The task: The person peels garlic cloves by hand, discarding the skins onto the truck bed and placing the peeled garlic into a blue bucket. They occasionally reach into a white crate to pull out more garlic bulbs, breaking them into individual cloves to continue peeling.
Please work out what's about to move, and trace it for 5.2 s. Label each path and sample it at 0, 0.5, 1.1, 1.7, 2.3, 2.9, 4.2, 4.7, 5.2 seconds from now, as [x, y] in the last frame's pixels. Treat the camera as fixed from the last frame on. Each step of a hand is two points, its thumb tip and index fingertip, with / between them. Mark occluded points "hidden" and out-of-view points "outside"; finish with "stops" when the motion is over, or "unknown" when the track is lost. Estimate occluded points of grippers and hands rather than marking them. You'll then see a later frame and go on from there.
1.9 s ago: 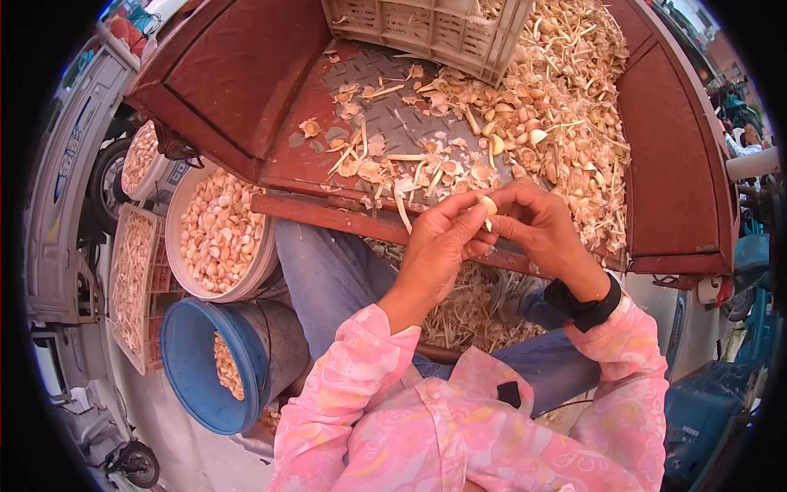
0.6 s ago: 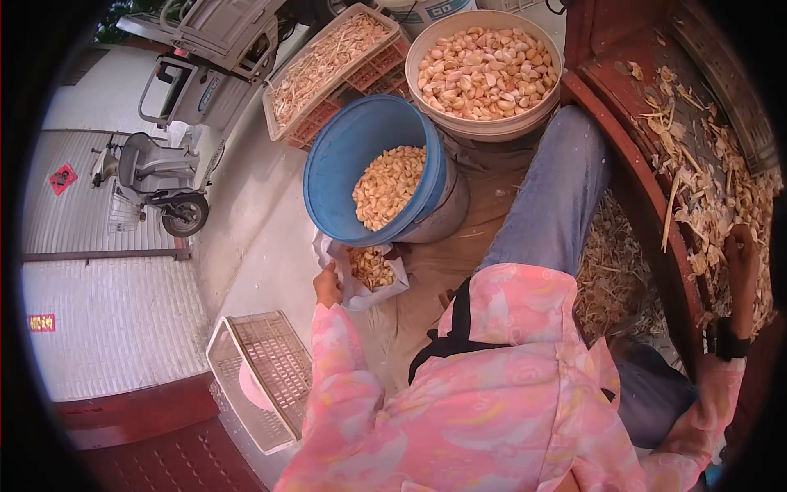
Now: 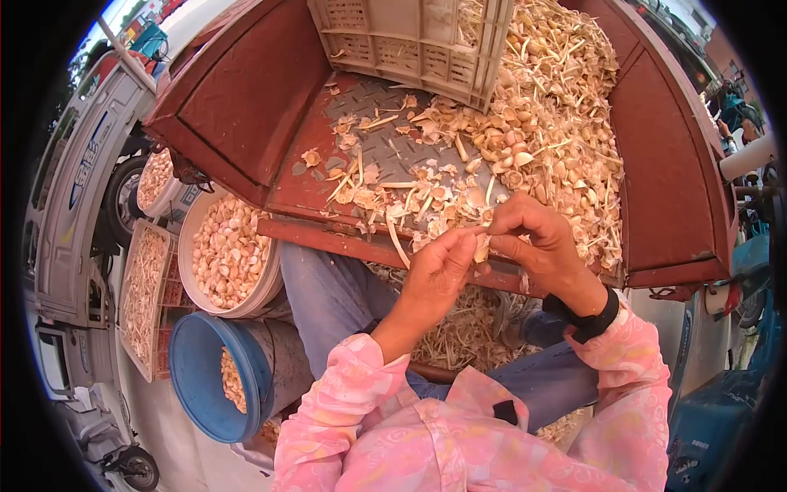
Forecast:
handful of garlic cloves: [481, 247] [491, 238] [432, 219] [434, 208] [431, 220] [428, 233] [430, 237] [437, 220] [437, 207]
left hand: [469, 234]/[488, 230] [483, 233]/[501, 219] [434, 190]/[448, 192] [440, 178]/[450, 178] [456, 187]/[465, 192] [429, 208]/[442, 204] [427, 210]/[442, 208] [428, 188]/[448, 191] [428, 179]/[449, 181]
right hand: [494, 238]/[497, 234] [519, 211]/[515, 212] [477, 172]/[478, 167] [479, 143]/[480, 140] [481, 193]/[474, 184] [478, 176]/[485, 172] [480, 170]/[488, 161] [469, 155]/[471, 149] [457, 147]/[459, 141]

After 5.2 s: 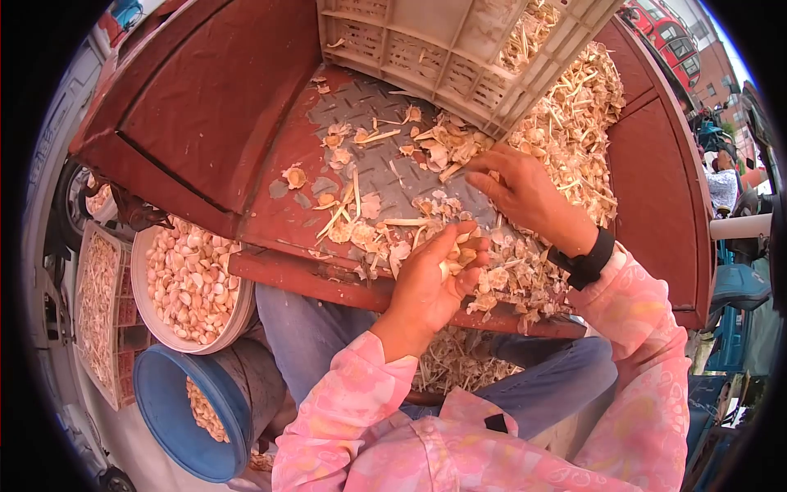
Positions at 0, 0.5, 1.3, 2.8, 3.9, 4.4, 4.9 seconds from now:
handful of garlic cloves: [454, 258] [450, 259] [435, 269] hidden hidden hidden hidden
left hand: [447, 226]/[468, 228] [449, 230]/[459, 219] [427, 236]/[454, 226] [243, 392]/[245, 371] outside outside outside
right hand: [480, 189]/[481, 182] [494, 211]/[495, 200] [473, 190]/[477, 182] [467, 206]/[461, 198] [494, 175]/[486, 164] [481, 174]/[474, 169] [468, 198]/[472, 188]

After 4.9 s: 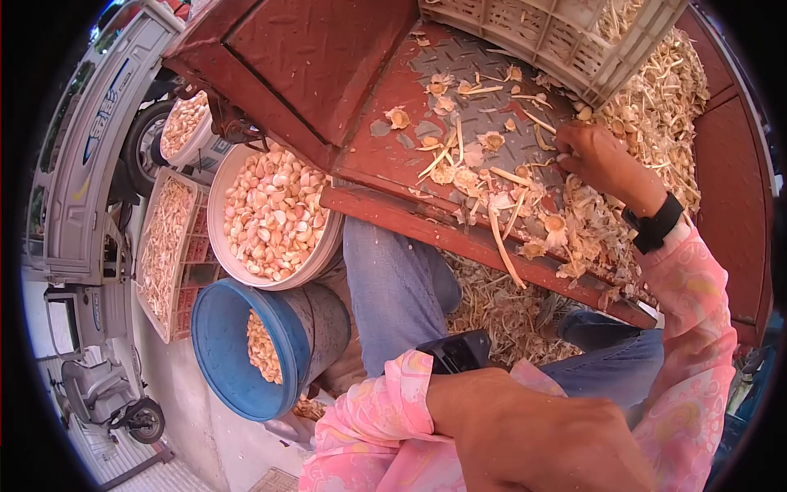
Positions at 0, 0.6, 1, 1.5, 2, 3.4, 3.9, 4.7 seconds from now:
pinkish garlic clove: hidden [620, 241] [638, 252] [658, 264] [674, 275] hidden hidden hidden
left hand: outside [564, 214]/[575, 206] [565, 205]/[562, 194] [555, 214]/[555, 203] [564, 206]/[558, 195] [231, 194]/[242, 191] [590, 230]/[575, 202] [582, 182]/[580, 179]
right hand: [568, 160]/[572, 150] [624, 261]/[611, 238] outside/[684, 491] [701, 459]/[700, 469] [683, 282]/[671, 275] [600, 277]/[601, 251] [607, 225]/[612, 218] [608, 204]/[604, 188]

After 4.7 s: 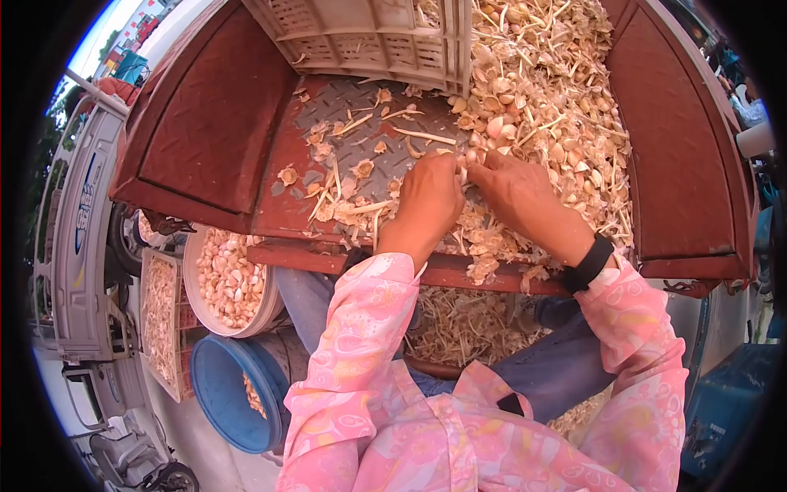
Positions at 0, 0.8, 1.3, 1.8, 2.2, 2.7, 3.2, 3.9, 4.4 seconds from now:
large white garlic clove: [461, 175] [438, 184] [446, 207] [458, 246] [472, 297] [456, 254] hidden hidden hidden
small garlic clove: hidden hidden hidden hidden [503, 173] hidden hidden [479, 198] hidden
left hand: [453, 175]/[454, 172] [427, 181]/[437, 169] outside outside [447, 289]/[505, 281] [444, 220]/[465, 216] [204, 282]/[211, 279] [470, 201]/[476, 187] [444, 151]/[440, 141]
right hand: [490, 186]/[479, 172] [503, 176]/[499, 170] [471, 153]/[472, 147] [462, 162]/[464, 153] [488, 173]/[495, 181] [469, 234]/[463, 204] [475, 156]/[467, 151] [483, 200]/[474, 202] [506, 219]/[513, 215]

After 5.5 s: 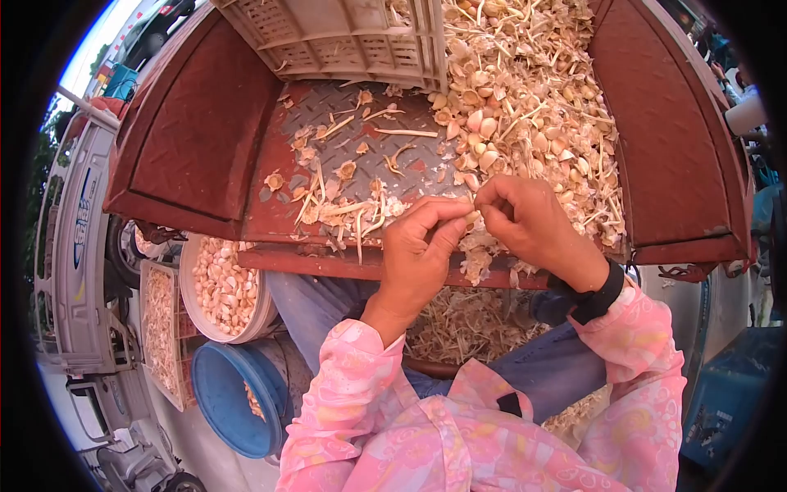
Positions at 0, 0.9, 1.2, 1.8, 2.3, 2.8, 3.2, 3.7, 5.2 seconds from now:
yellowish garlic clove: hidden hidden [432, 207] [463, 485] outside hidden hidden hidden hidden
left hand: [461, 218]/[465, 203] [451, 182]/[454, 175] [458, 202]/[454, 196] outside outside [191, 292]/[194, 285] [434, 223]/[456, 234] [459, 229]/[472, 240] [413, 191]/[440, 191]
right hand: [485, 209]/[491, 208] [463, 187]/[459, 169] [469, 205]/[473, 196] [472, 196]/[475, 188] [462, 212]/[461, 202] [465, 206]/[464, 191] [454, 234]/[447, 220] [477, 232]/[484, 222] [458, 222]/[465, 211]

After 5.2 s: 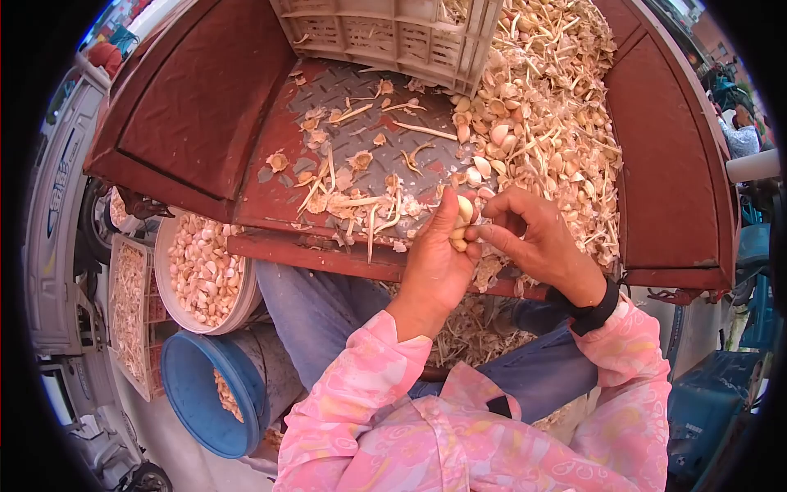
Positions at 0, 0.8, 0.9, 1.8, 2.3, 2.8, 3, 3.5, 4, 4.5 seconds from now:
handful of peeled garlic cloves: [461, 226] [481, 240] [482, 240] [431, 240] [469, 223] [453, 218] [453, 220] [439, 227] [443, 225] [302, 291]
papery garlic clove: hidden hidden hidden hidden hidden hidden hidden hidden [480, 158] [497, 149]
left hand: [442, 193]/[467, 197] [464, 215]/[484, 218] [466, 214]/[486, 218] [428, 198]/[437, 202] [469, 189]/[484, 194] [434, 183]/[464, 187] [435, 182]/[464, 188] [434, 191]/[452, 189] [432, 190]/[457, 187] [275, 257]/[311, 251]
right hand: [486, 230]/[493, 220] [509, 233]/[514, 220] [510, 233]/[516, 221] [517, 197]/[523, 186] [494, 187]/[496, 178] [481, 192]/[484, 183] [491, 143]/[492, 133] [476, 150]/[473, 137] [480, 154]/[472, 153] [495, 139]/[491, 142]

